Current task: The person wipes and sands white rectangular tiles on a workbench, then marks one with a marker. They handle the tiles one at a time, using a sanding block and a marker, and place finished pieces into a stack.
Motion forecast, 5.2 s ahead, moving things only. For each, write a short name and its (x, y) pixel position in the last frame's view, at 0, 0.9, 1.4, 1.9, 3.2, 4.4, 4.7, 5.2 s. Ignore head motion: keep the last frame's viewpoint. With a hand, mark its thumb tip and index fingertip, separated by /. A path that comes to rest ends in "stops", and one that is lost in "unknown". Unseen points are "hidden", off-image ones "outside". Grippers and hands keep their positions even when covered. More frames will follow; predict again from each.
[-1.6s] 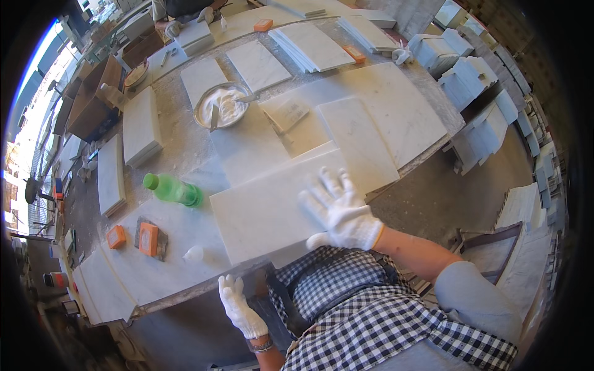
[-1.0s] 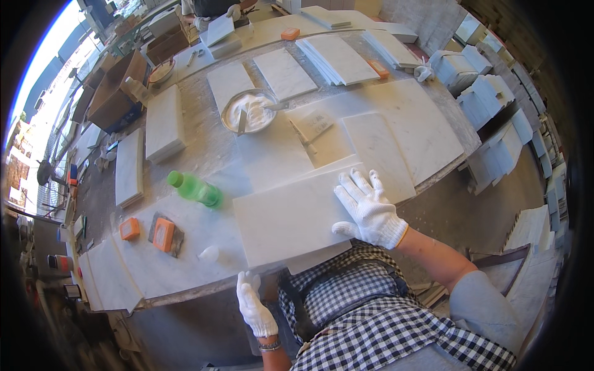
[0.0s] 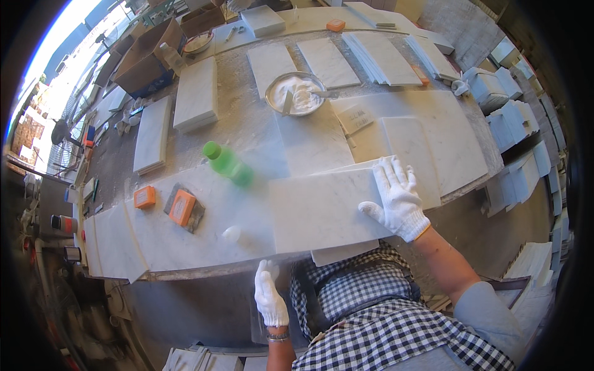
white rectangular marble tile: (332, 209) (332, 209) (343, 207) (348, 208) (447, 129) (389, 58) stops
left hand: (263, 275)/(264, 263) (268, 272)/(271, 260) (259, 251)/(272, 254) (267, 233)/(274, 248) (278, 248)/(266, 234) (402, 216)/(387, 179) (394, 212)/(369, 176) (292, 278)/(298, 274)
right hand: (361, 207)/(380, 167) (362, 248)/(363, 205) (404, 228)/(414, 206) (414, 220)/(401, 209) (472, 167)/(461, 161) (440, 130)/(430, 140) (424, 161)/(419, 156) (386, 181)/(387, 157)

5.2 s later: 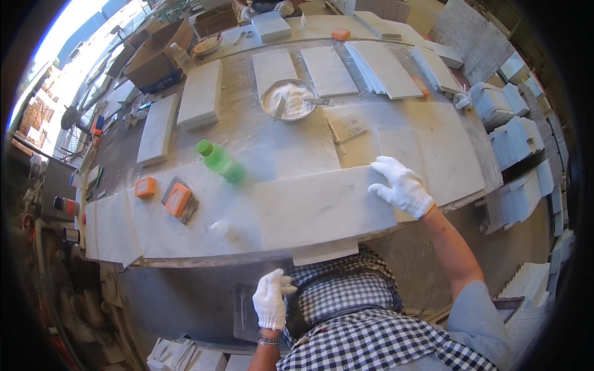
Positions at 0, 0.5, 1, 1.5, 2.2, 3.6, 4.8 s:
white rectangular marble tile: (326, 207) (326, 204) (330, 207) (333, 226) (217, 287) (194, 274) (164, 225)
left hand: (274, 275)/(280, 272) (322, 244)/(337, 245) (330, 235)/(347, 227) (333, 246)/(338, 241) (196, 309)/(206, 292) (197, 293)/(193, 284) (161, 236)/(169, 229)
right hand: (372, 189)/(376, 165) (382, 190)/(384, 166) (387, 184)/(386, 169) (398, 194)/(389, 192) (345, 280)/(332, 264) (338, 191)/(335, 172) (336, 197)/(332, 177)

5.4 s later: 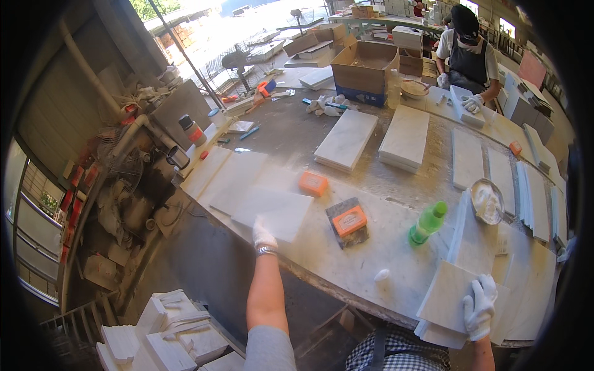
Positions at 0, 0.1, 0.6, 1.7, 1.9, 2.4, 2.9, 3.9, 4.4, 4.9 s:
white rectangular marble tile: (273, 211) (269, 211) (275, 225) (285, 232) stops
white rectangular marble tile: (458, 299) (458, 299) (458, 299) (458, 299) (458, 299) (458, 299) (458, 299) (438, 328) (427, 341) (463, 337)
left hand: (255, 213)/(263, 214) (252, 211)/(261, 213) (259, 223)/(263, 230) (339, 283)/(330, 302) (340, 299)/(332, 318) (362, 306)/(359, 327) (388, 302)/(390, 301) (400, 325)/(402, 322) (399, 328)/(399, 316) (453, 328)/(451, 321)
right hand: (470, 301)/(476, 284) (470, 301)/(476, 284) (466, 302)/(474, 285) (425, 303)/(441, 268) (486, 295)/(505, 280) (396, 324)/(412, 286) (485, 289)/(498, 276) (476, 334)/(486, 328) (462, 355)/(459, 351) (479, 344)/(473, 343)

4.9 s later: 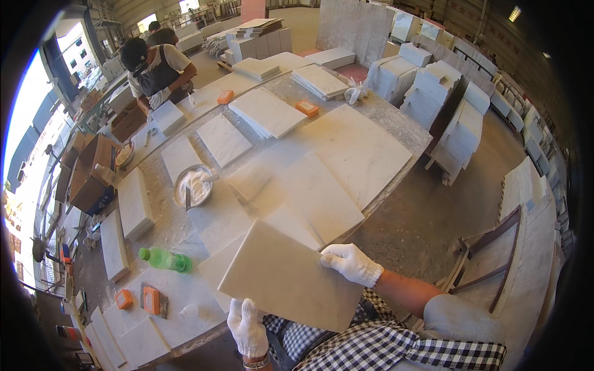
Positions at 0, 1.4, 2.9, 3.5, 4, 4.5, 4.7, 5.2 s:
white rectangular marble tile: (291, 278) (350, 168) (355, 168) (325, 134) (269, 110) stops
left hand: (248, 299)/(250, 291) (231, 294)/(211, 284) (245, 287)/(219, 280) (249, 293)/(221, 283) (257, 295)/(225, 285) (316, 247)/(287, 227) (325, 255)/(297, 233) (253, 306)/(238, 300)
right hand: (323, 258)/(321, 260) (369, 172)/(371, 178) (391, 168)/(386, 169) (370, 138)/(359, 137) (303, 106)/(302, 116) (329, 128)/(331, 149) (324, 153)/(327, 168) (264, 293)/(240, 260)

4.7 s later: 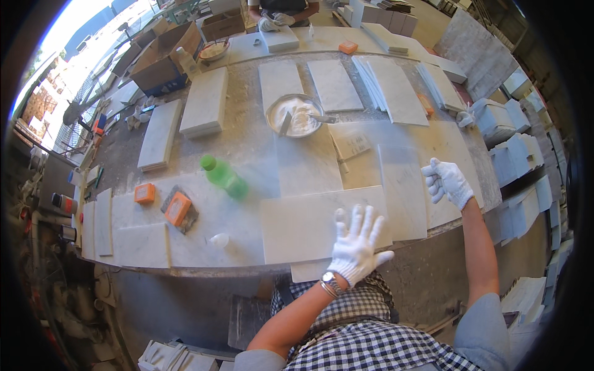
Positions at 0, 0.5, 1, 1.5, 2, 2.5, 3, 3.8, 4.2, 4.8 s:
orange sanding block: (177, 209) (177, 209) (177, 209) (177, 209) (177, 209) (177, 209) (177, 209) (187, 208) (153, 236) (298, 290)
worn gray sandpaper sheet: (181, 211) (181, 211) (181, 211) (181, 211) (181, 211) (181, 211) (181, 211) (200, 216) (182, 215) (345, 288)
left hand: (385, 252)/(373, 218) (287, 264)/(273, 249) (245, 275)/(236, 264) (200, 261)/(190, 252) (196, 253)/(185, 244) (192, 232)/(177, 223) (191, 226)/(171, 213) (199, 217)/(179, 207) (160, 236)/(156, 224) (296, 289)/(303, 278)
right hand: (433, 159)/(425, 173) (310, 258)/(304, 213) (295, 227)/(298, 186) (299, 263)/(301, 221) (293, 258)/(300, 213) (294, 276)/(300, 235) (303, 271)/(307, 232) (302, 240)/(306, 209) (308, 248)/(303, 227) (346, 277)/(336, 271)

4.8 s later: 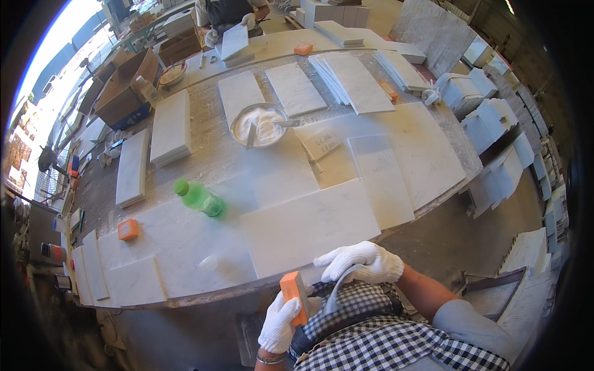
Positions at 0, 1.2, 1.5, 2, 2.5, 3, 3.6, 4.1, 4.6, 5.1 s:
orange sanding block: (295, 298) (295, 288) (295, 287) (293, 288) (270, 310) (254, 332) (243, 336) (158, 242) (167, 228) (169, 230)
worn gray sandpaper sheet: (342, 287) (298, 221) (298, 221) (304, 247) (318, 297) (290, 345) (280, 330) (167, 237) (174, 225) (175, 227)
left hand: (294, 298)/(298, 285) (307, 300)/(282, 275) (307, 298)/(281, 275) (305, 298)/(280, 276) (288, 325)/(263, 290) (231, 333)/(254, 308) (218, 346)/(238, 316) (159, 238)/(155, 238) (179, 231)/(154, 229) (172, 234)/(147, 233)
right hand: (342, 276)/(330, 271) (288, 211)/(302, 207) (283, 213)/(303, 210) (289, 226)/(301, 220) (305, 286)/(312, 275) (292, 331)/(289, 332) (287, 310)/(269, 309) (316, 221)/(319, 192) (314, 225)/(317, 194) (316, 226)/(320, 193)

